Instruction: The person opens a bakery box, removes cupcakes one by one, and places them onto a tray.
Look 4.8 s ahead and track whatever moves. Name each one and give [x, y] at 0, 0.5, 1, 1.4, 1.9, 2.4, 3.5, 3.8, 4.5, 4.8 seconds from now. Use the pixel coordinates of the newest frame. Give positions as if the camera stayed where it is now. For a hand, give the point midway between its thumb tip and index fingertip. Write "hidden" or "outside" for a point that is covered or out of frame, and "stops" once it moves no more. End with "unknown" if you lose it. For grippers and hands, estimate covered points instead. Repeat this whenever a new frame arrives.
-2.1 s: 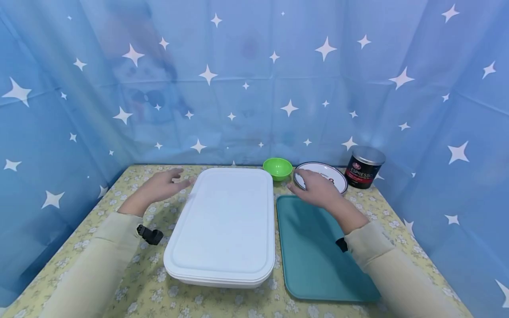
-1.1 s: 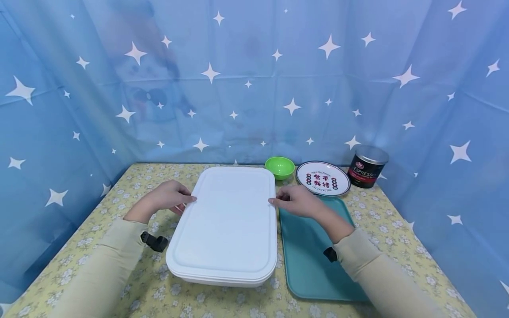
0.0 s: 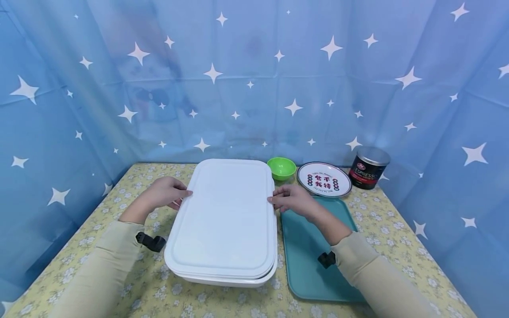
white box lid: [227, 214] [219, 209] [201, 202] [176, 197] [143, 196] [134, 196] [142, 218] stops
left hand: [197, 194] [189, 190] [170, 185] [143, 178] [112, 175] [103, 175] [115, 198] [120, 179] [142, 177] [164, 183]
right hand: [276, 198] [270, 194] [254, 185] [229, 180] [202, 182] [190, 184] [191, 184] [195, 177] [236, 168] [251, 176]

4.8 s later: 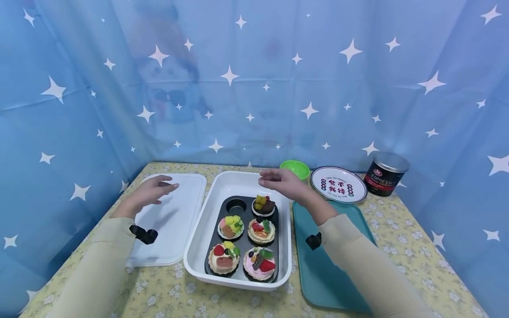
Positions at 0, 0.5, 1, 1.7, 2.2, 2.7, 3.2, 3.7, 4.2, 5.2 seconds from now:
chocolate cupcake with yellow fruit: [263, 205] [263, 205] [264, 205] [266, 206] [268, 200] [284, 191] [314, 189] [310, 195] [307, 199] [306, 198]
left hand: [180, 183] [202, 191] [217, 196] stops
right hand: [266, 179] [270, 193] [269, 205] [268, 206] [268, 200] [284, 191] [315, 189] unknown

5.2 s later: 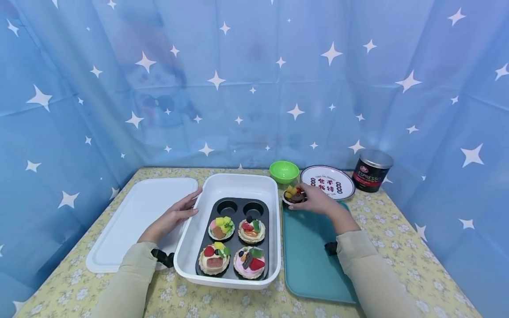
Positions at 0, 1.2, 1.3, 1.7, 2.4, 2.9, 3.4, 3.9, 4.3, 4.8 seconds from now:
cream cupcake with strawberry, dark berry and green leaf: [251, 231] [251, 231] [251, 231] [252, 230] [252, 231] [251, 231] [250, 229] [254, 224] [258, 216] [272, 208]
right hand: [297, 198] [256, 225] [255, 227] [255, 229] [255, 230] [253, 230] [253, 228] [257, 223] [263, 215] [275, 208]

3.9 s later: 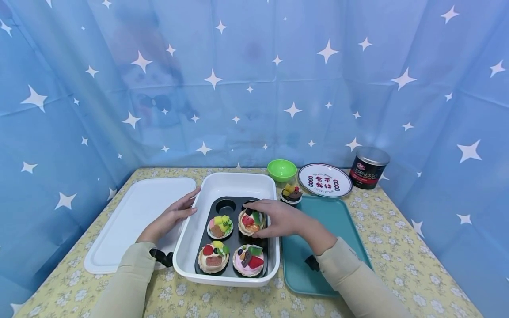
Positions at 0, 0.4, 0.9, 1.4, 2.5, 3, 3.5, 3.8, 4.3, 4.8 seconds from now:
cream cupcake with strawberry, dark berry and green leaf: [252, 222] [257, 214] [270, 205] [296, 190] [320, 194] [319, 199] stops
right hand: [255, 221] [261, 213] [274, 206] [299, 190] [324, 191] [324, 195] [323, 194] [320, 188] [289, 192] [250, 210]

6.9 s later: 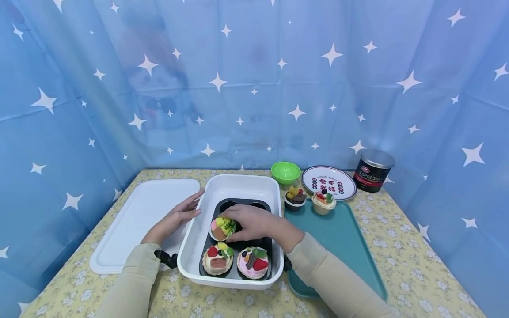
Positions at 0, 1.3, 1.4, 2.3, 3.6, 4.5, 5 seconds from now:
white cupcake with yellow fruit and pink wafer: [223, 229] [260, 209] [264, 208] [282, 206] [298, 212] [299, 218] [299, 221]
right hand: [228, 229] [266, 211] [270, 211] [287, 208] [304, 214] [304, 219] [305, 221]

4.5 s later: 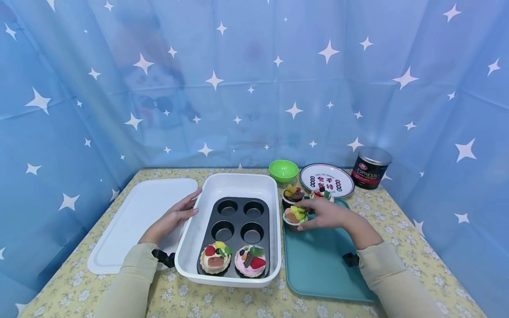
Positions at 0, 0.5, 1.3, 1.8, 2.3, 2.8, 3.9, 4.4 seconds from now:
right hand: [302, 217] [302, 219] [299, 213] [294, 216] [281, 229] [264, 257] [254, 262] [255, 261]

